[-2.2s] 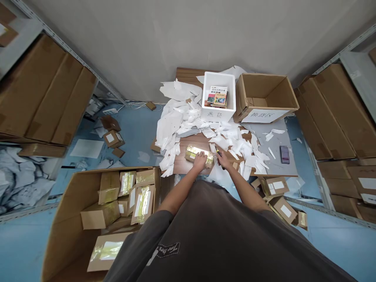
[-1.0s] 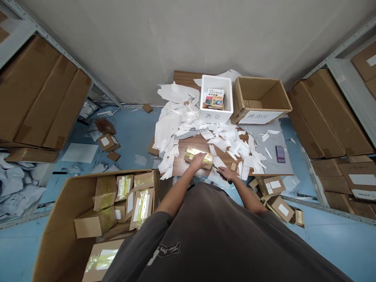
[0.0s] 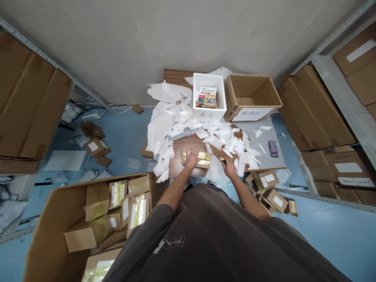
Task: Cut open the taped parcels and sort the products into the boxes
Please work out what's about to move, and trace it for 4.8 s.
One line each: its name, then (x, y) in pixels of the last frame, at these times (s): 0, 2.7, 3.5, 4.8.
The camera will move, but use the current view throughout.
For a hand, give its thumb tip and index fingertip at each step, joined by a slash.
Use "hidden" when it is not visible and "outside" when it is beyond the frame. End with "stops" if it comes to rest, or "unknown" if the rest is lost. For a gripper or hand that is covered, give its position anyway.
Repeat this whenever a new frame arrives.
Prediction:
small taped cardboard parcel: (196, 159) (185, 155) (189, 154) (194, 158)
yellow and black utility knife: (222, 159) (234, 160) stops
left hand: (201, 160)/(200, 151) (188, 162)/(180, 151) (188, 160)/(182, 156) (193, 174)/(189, 160)
right hand: (223, 162)/(224, 160) (235, 156)/(233, 157) (195, 161)/(196, 155) (202, 161)/(205, 161)

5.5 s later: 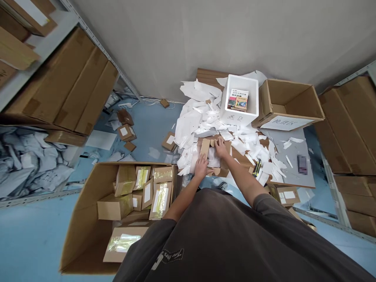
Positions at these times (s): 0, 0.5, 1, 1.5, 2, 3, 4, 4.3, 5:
small taped cardboard parcel: (213, 156) (212, 154) (207, 155) (206, 152) (203, 153) (199, 151) stops
white wrapping sheet: (213, 157) (211, 153) (207, 152) (232, 153) (235, 164) (244, 165) (232, 163) stops
small colorful book with pink back: hidden hidden hidden hidden hidden hidden (228, 160) (232, 159) (246, 138)
left hand: (213, 170)/(209, 165) (210, 169)/(206, 167) (206, 170)/(202, 165) (204, 167)/(199, 165) (215, 166)/(215, 162) (240, 161)/(239, 162) (234, 164)/(230, 160) unknown
right hand: (217, 151)/(215, 140) (204, 163)/(210, 149) (203, 158)/(206, 149) (233, 156)/(231, 149) (239, 163)/(242, 158) unknown

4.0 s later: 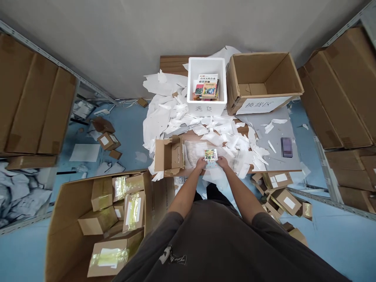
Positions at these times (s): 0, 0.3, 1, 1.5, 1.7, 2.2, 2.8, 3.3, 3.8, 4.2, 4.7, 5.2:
small colorful book with pink back: (210, 155) (213, 154) (217, 131) (210, 132) (211, 136) (212, 130) (218, 128) (213, 97) (204, 85) (207, 82) stops
right hand: (216, 161)/(216, 158) (218, 158)/(219, 155) (224, 152)/(226, 141) (218, 152)/(222, 136) (221, 154)/(219, 143) (215, 157)/(215, 141) (237, 149)/(235, 134) (230, 108)/(230, 98) (216, 83)/(218, 82) (220, 102)/(221, 100) (222, 149)/(222, 144) (225, 168)/(224, 165)

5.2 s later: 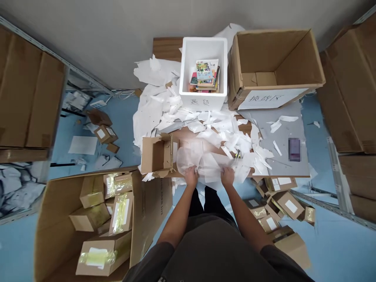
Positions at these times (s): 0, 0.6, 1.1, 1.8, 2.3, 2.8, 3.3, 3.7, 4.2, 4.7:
small taped cardboard parcel: (159, 156) (159, 156) (174, 161) (175, 156) (256, 161) (337, 236) hidden hidden hidden hidden
white wrapping sheet: (206, 162) (196, 159) (169, 157) (178, 155) (255, 162) (343, 239) hidden hidden hidden hidden
left hand: (195, 172)/(196, 166) (183, 167)/(186, 157) (164, 180)/(163, 172) (167, 177)/(166, 179) (247, 190)/(248, 190) (332, 252)/(337, 249) (311, 230)/(323, 220) (249, 205)/(253, 189) (124, 251)/(106, 246) (143, 227)/(122, 220)
right hand: (223, 172)/(222, 168) (185, 159)/(190, 154) (146, 168)/(148, 163) (176, 183)/(179, 174) (259, 195)/(260, 194) (336, 263)/(340, 262) (325, 240)/(338, 233) (267, 202)/(272, 189) (136, 231)/(125, 222) (138, 224)/(110, 220)

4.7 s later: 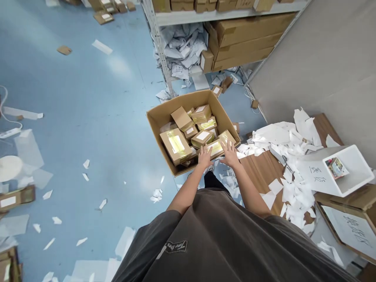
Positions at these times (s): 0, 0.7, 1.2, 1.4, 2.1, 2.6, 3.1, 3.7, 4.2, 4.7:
yellow-taped parcel with white label: (216, 148) (209, 150) (213, 148) (227, 151) (280, 198) (281, 192) (288, 186) (284, 182) (285, 187) (279, 186)
left hand: (214, 164)/(212, 147) (208, 161)/(204, 146) (206, 158)/(211, 141) (217, 159)/(225, 144) (270, 192)/(282, 192) (265, 199)/(277, 189) (278, 187)/(282, 182) (282, 181)/(287, 173) (288, 181)/(291, 171) (266, 188)/(274, 182)
right hand: (220, 161)/(220, 142) (216, 156)/(207, 143) (221, 155)/(216, 139) (233, 160)/(232, 142) (270, 203)/(287, 199) (278, 195)/(283, 200) (277, 195)/(284, 191) (283, 191)/(289, 186) (299, 189)/(299, 187) (270, 196)/(277, 190)

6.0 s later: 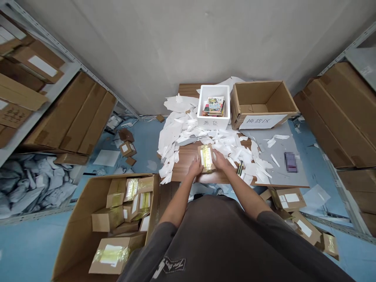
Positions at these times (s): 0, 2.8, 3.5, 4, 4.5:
yellow and black utility knife: (240, 168) hidden (227, 159) (221, 157) hidden

